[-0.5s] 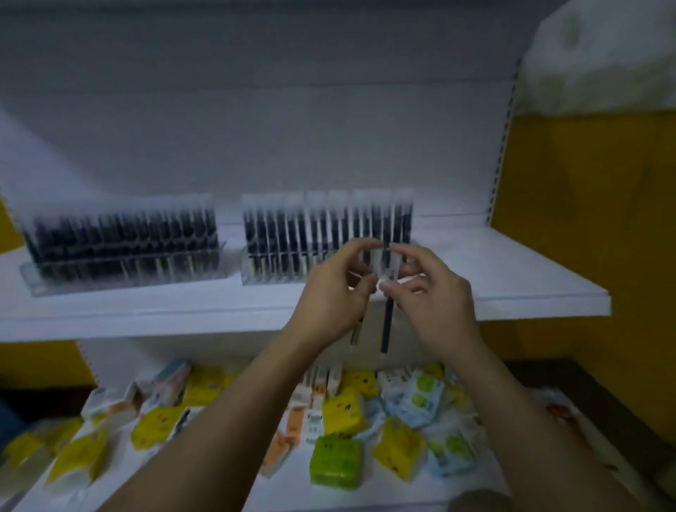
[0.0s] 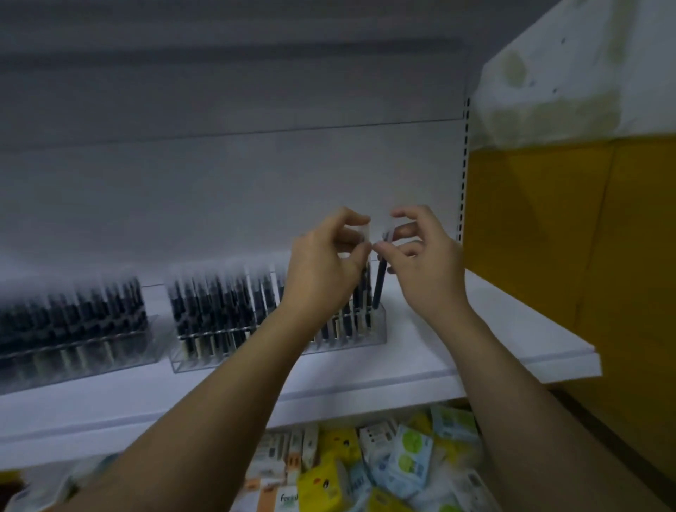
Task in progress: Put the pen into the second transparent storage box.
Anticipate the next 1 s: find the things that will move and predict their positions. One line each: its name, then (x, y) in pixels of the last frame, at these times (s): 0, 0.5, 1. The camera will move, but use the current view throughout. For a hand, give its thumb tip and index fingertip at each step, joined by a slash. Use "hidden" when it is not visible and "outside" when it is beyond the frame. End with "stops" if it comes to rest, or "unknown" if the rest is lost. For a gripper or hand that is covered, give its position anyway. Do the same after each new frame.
black pen with clear cap and pale tip: (360, 278) (352, 266) (355, 286)
dark pen with clear cap: (381, 271) (369, 290) (369, 290)
left hand: (370, 240)/(369, 223) (356, 228)/(352, 212) (359, 250)/(356, 235)
right hand: (374, 239)/(389, 213) (369, 277)/(364, 242) (373, 292)/(363, 243)

